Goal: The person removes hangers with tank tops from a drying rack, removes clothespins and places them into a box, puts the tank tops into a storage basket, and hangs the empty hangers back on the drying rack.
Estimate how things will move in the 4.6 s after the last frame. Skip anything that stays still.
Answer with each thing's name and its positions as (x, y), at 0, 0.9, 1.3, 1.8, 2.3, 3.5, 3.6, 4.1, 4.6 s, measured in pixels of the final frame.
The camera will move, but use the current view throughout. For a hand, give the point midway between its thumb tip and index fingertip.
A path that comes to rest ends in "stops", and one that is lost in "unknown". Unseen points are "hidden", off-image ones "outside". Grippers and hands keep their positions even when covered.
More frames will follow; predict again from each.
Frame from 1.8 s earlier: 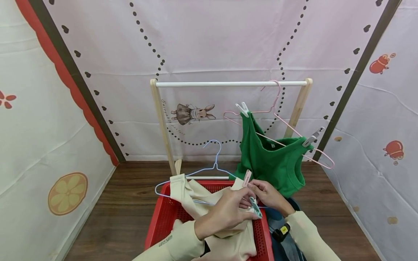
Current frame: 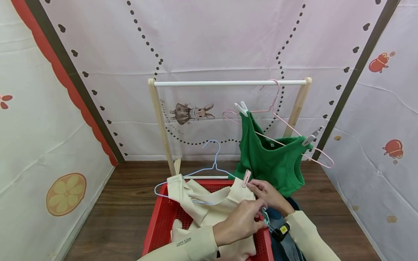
cream tank top: (216, 219) (216, 218) (216, 218) (215, 218) (214, 218) (220, 227) (220, 227) (217, 225) (215, 225)
left hand: (259, 216) (261, 213) (260, 215) (260, 213) (255, 209) (225, 192) (222, 192) (208, 187) (193, 181)

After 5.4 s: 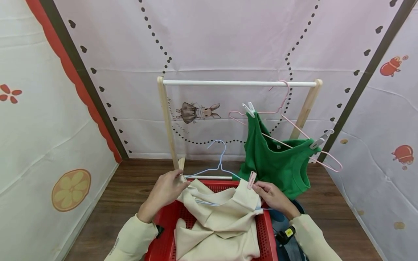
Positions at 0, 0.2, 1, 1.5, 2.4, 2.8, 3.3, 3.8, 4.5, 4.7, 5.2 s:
left hand: (178, 177) (176, 178) (175, 188) (174, 190) (172, 196) stops
right hand: (243, 189) (244, 189) (244, 191) (243, 191) (240, 183) (240, 179) (239, 184) (239, 186) (240, 183) stops

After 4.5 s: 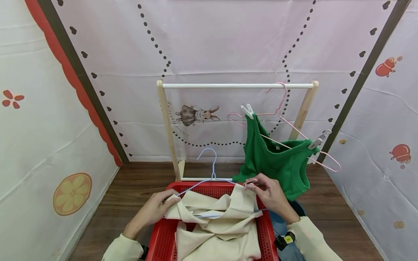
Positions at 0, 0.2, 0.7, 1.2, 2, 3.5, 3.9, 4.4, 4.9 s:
pink clothespin: (250, 183) (250, 183) (251, 183) (253, 184) (263, 185) (276, 190) (279, 192) (282, 196) (285, 200)
right hand: (239, 185) (240, 184) (242, 183) (244, 184) (252, 186) (262, 192) (265, 193) (270, 197) (272, 202)

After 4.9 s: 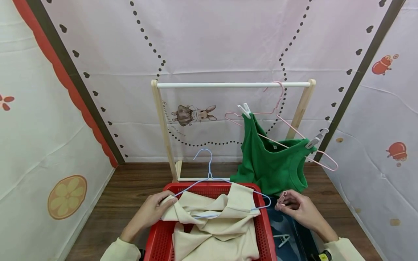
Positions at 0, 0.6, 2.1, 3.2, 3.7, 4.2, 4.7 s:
pink clothespin: (282, 199) (281, 204) (278, 215) hidden hidden hidden hidden
right hand: (270, 202) (270, 206) (267, 215) (264, 202) (251, 190) (236, 183) (222, 182)

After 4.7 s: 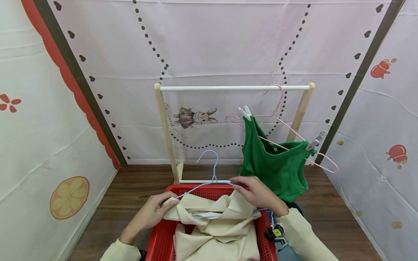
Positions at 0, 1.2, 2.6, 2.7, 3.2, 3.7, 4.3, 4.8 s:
light blue wire hanger: (215, 196) (219, 198) (232, 189) (233, 189) (232, 189) (231, 184) (227, 180) (226, 175)
left hand: (171, 200) (168, 204) (162, 197) (162, 196) (161, 194) (163, 196) (166, 203) (167, 205)
right hand: (223, 184) (224, 186) (240, 182) (241, 182) (240, 184) (238, 184) (234, 183) (231, 182)

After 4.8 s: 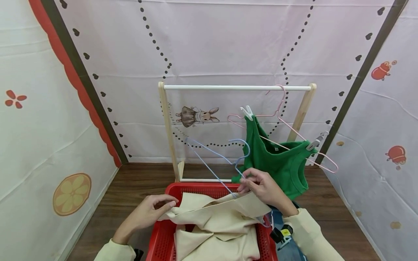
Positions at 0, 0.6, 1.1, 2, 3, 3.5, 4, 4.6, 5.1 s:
light blue wire hanger: (228, 174) (231, 169) (232, 163) (230, 155) (225, 146) (222, 140) (217, 136) (214, 135) (206, 141)
left hand: (169, 203) (168, 208) (163, 202) (156, 195) (164, 194) stops
right hand: (233, 181) (229, 177) (229, 172) (223, 165) (216, 152) (211, 139) (207, 128) (202, 124) (194, 130)

